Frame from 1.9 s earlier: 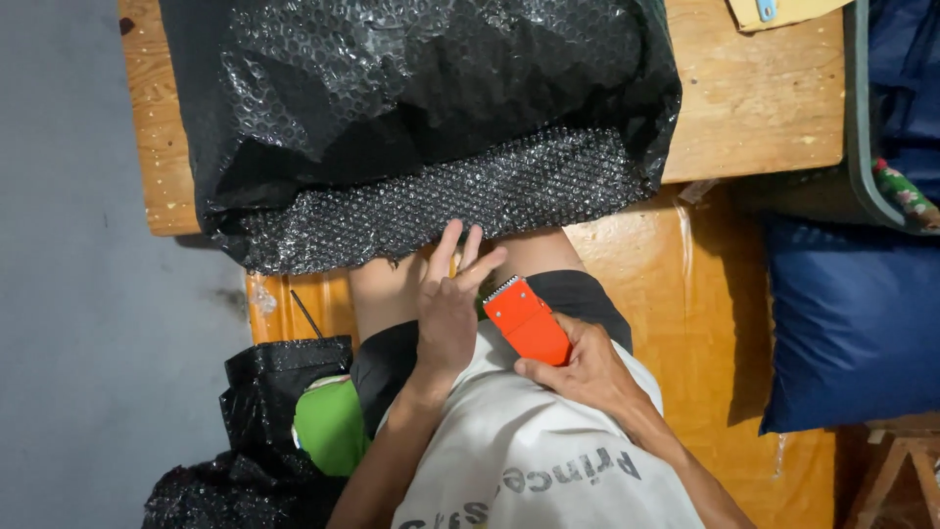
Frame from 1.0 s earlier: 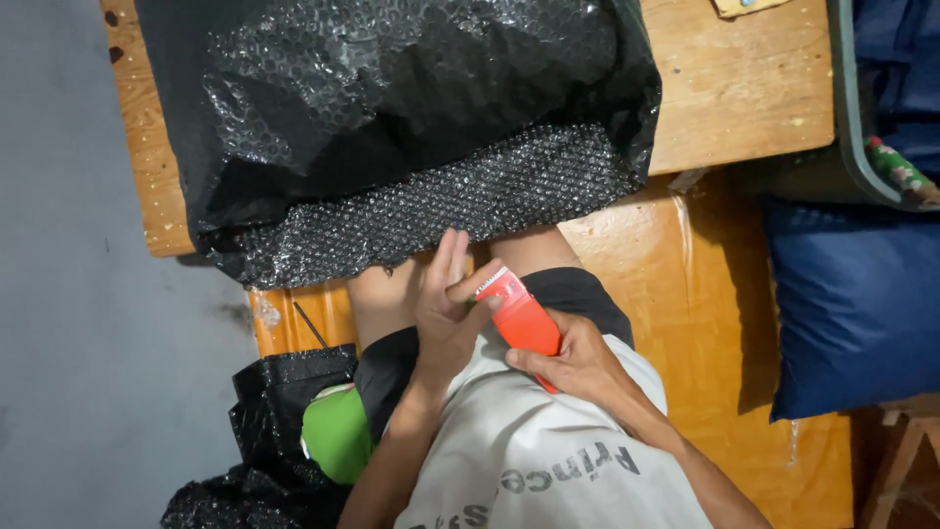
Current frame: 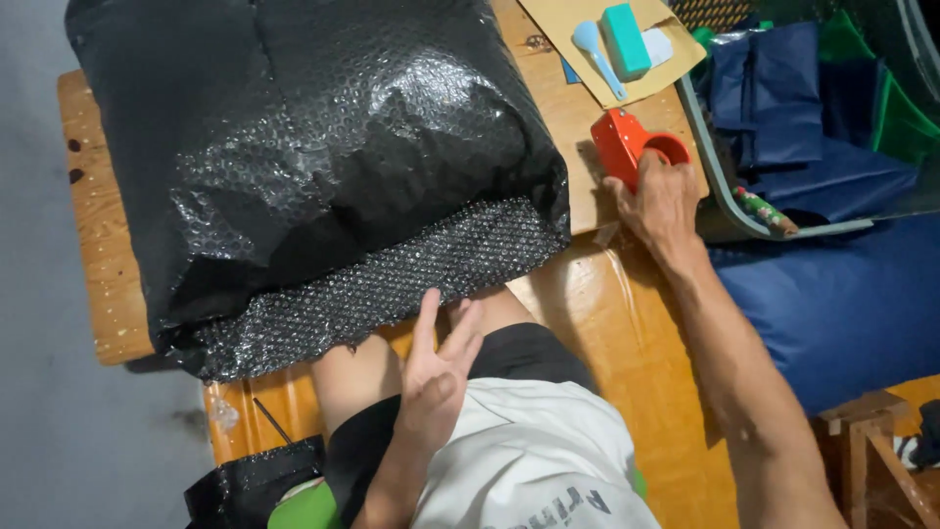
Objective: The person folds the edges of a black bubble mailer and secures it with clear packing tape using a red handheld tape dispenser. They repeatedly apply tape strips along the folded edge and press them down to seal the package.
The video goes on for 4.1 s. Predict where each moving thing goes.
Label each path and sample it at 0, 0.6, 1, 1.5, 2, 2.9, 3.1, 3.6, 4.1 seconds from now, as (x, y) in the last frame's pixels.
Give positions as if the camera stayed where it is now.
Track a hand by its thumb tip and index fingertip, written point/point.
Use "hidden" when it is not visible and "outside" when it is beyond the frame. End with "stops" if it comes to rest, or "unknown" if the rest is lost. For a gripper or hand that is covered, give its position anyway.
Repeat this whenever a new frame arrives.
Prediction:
red tape dispenser: (634, 148) (626, 156) (626, 156) (626, 156) (626, 156) (627, 143) (624, 144) (514, 353) (489, 366)
clear tape strip: (470, 313) (483, 312) (496, 320) (584, 299) (640, 233) hidden hidden (639, 229) (639, 229)
left hand: (453, 379)/(432, 293) (439, 357)/(444, 282) (520, 393)/(456, 291) (515, 369)/(459, 292) (503, 363)/(464, 302) (499, 351)/(474, 318) (478, 348)/(468, 314) (400, 324)/(432, 284) (448, 327)/(420, 303)
right hand: (610, 179)/(648, 174) (497, 314)/(486, 307) (505, 317)/(507, 318) (583, 280)/(586, 287) (648, 217)/(649, 225) (601, 172)/(636, 169) (623, 159)/(645, 164) (527, 367)/(522, 363) (504, 389)/(505, 387)

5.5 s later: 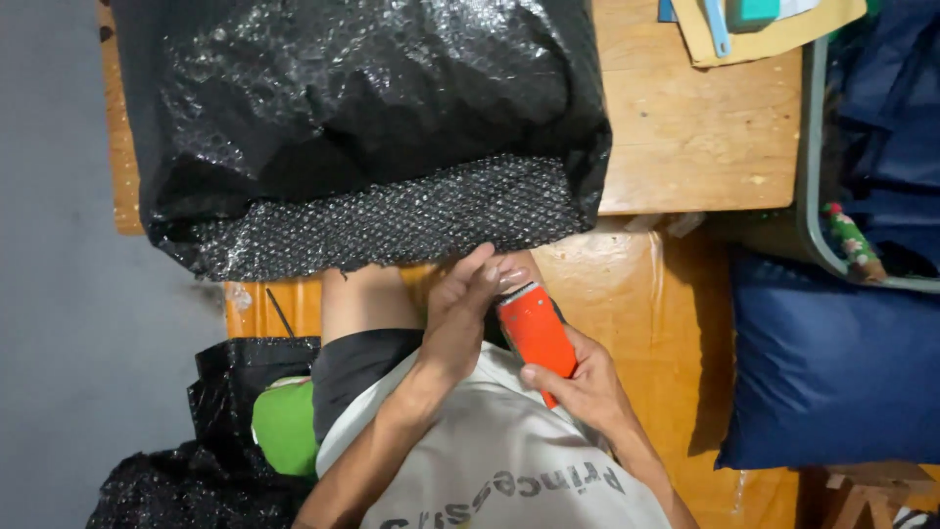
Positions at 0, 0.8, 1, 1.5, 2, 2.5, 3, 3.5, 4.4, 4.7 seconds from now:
red tape dispenser: (536, 335) (556, 338) (555, 338) (549, 338) (530, 347) (535, 337) (577, 318) (676, 106) (669, 121) (669, 121)
clear tape strip: hidden hidden hidden hidden hidden hidden hidden (535, 257) (536, 277) (533, 296)
left hand: (494, 271)/(488, 244) (462, 250)/(507, 224) (472, 263)/(507, 222) (511, 282)/(504, 220) (516, 315)/(483, 219) (526, 312)/(505, 225) (545, 317)/(571, 275) (455, 314)/(501, 205) (520, 368)/(501, 231) (544, 368)/(509, 236)
right hand: (524, 369)/(535, 351) (540, 385)/(549, 363) (540, 384)/(549, 361) (534, 382)/(547, 368) (512, 384)/(523, 371) (513, 366)/(523, 359) (553, 340)/(564, 328) (638, 141)/(674, 132) (542, 274)/(544, 268) (551, 290)/(560, 284)

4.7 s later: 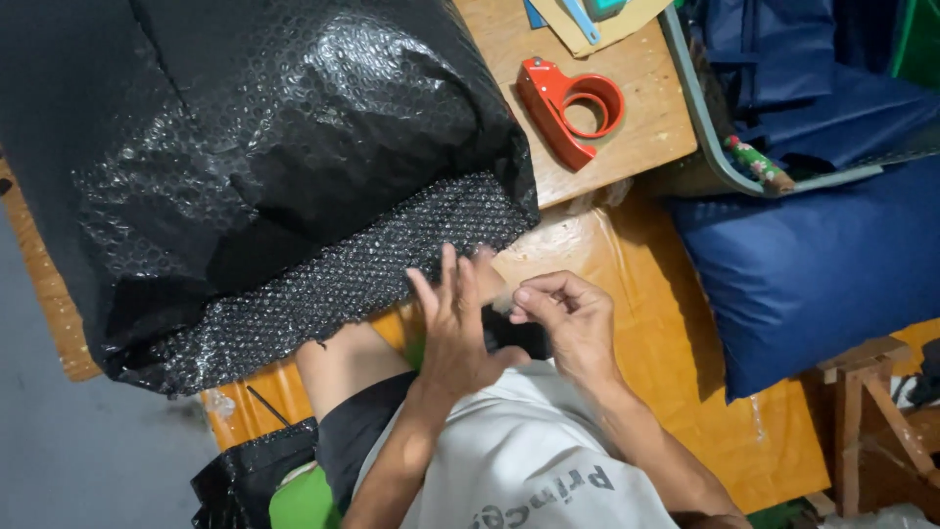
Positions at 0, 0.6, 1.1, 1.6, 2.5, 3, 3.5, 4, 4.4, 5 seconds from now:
red tape dispenser: (567, 112) (567, 112) (567, 112) (567, 112) (550, 295) (490, 351) (479, 357) (480, 364) stops
clear tape strip: (504, 304) (654, 194) (646, 185) stops
left hand: (534, 366)/(461, 256) (490, 343)/(445, 278) (475, 337)/(435, 279) (439, 318)/(406, 282) (394, 301)/(444, 267) (432, 319)/(430, 291) (422, 317)/(417, 297) (393, 315)/(406, 292) (330, 315)/(394, 285) (454, 351)/(398, 275)
right hand: (517, 292)/(524, 284) (665, 184)/(667, 191) (656, 167)/(661, 176) (690, 185)/(696, 184) (545, 327)/(547, 303) (494, 384)/(498, 365) (479, 405)/(494, 378) (472, 410)/(480, 384) stops

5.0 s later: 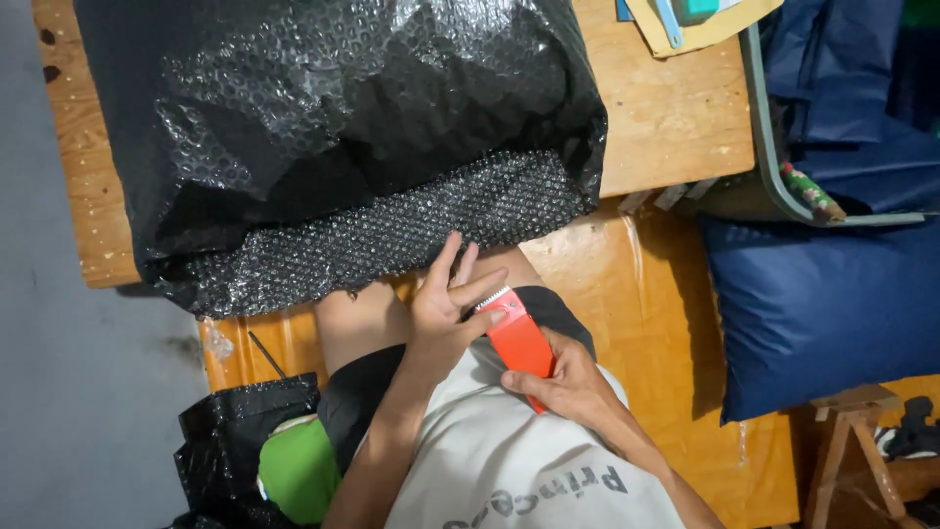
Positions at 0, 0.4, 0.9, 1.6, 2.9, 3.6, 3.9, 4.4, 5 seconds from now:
red tape dispenser: (517, 338) (517, 338) (532, 344) (638, 89) (638, 100) stops
clear tape strip: hidden hidden hidden (509, 249) (578, 278) (730, 205) (727, 192) (734, 184) (733, 185)
left hand: (503, 315)/(457, 232) (504, 314)/(462, 235) (508, 309)/(492, 238) (444, 311)/(460, 216) (599, 357)/(561, 246) (556, 326)/(516, 241) (539, 317)/(495, 238) stops
right hand: (505, 378)/(519, 358) (504, 379)/(514, 362) (512, 375)/(527, 361) (610, 124)/(650, 109) (579, 276)/(587, 273) (747, 194)/(749, 201) (738, 190)/(739, 196) (747, 171)/(743, 177) (744, 180)/(749, 189)

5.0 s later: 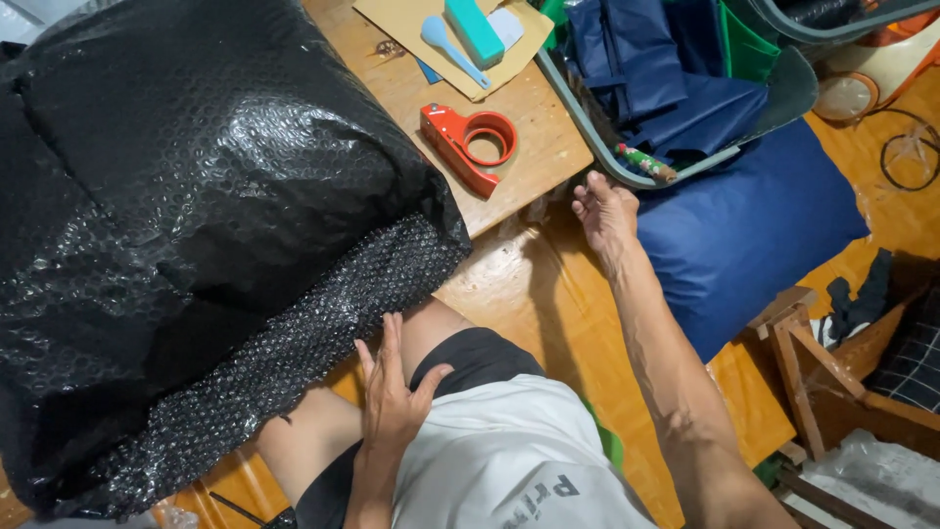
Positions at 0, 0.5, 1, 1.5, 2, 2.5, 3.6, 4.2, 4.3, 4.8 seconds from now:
black bubble mailer package: (195, 241) (195, 241) (195, 241) (195, 241) (195, 241) (195, 241) (193, 211) (209, 205) stops
left hand: (449, 369)/(388, 319) (449, 370)/(391, 318) (447, 369)/(392, 319) (444, 370)/(389, 322) (441, 369)/(390, 323) (411, 366)/(385, 340) (232, 306)/(183, 295) (203, 349)/(174, 353) (192, 340)/(181, 350) (185, 357)/(172, 359)
right hand: (589, 173)/(599, 178) (588, 168)/(593, 173) (584, 167)/(589, 174) (582, 174)/(585, 175) (588, 185)/(595, 182) (564, 261)/(561, 274) (297, 292)/(286, 274) (291, 305)/(280, 273) (291, 307)/(274, 271) (167, 354)/(166, 340)

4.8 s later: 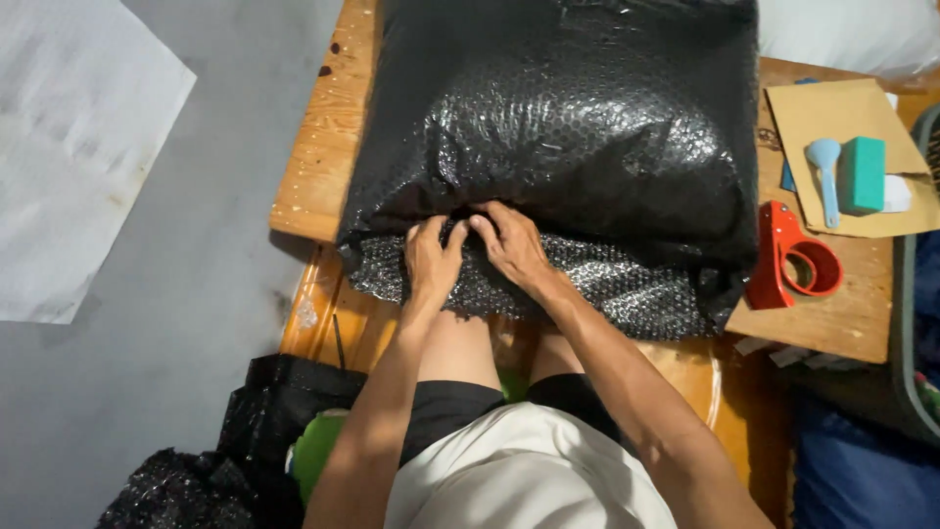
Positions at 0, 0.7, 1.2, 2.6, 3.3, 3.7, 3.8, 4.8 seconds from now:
left hand: (460, 227)/(448, 219) (423, 222)/(409, 202) (402, 249)/(371, 237) (367, 253)/(358, 248) (446, 214)/(428, 203) (462, 220)/(429, 200) (478, 228)/(430, 200) (533, 247)/(524, 216)
right hand: (470, 217)/(471, 207) (458, 235)/(475, 206) (444, 247)/(450, 212) (443, 247)/(455, 211) (452, 248)/(458, 209) (595, 243)/(602, 233) (590, 253)/(603, 232) (602, 254)/(642, 237)

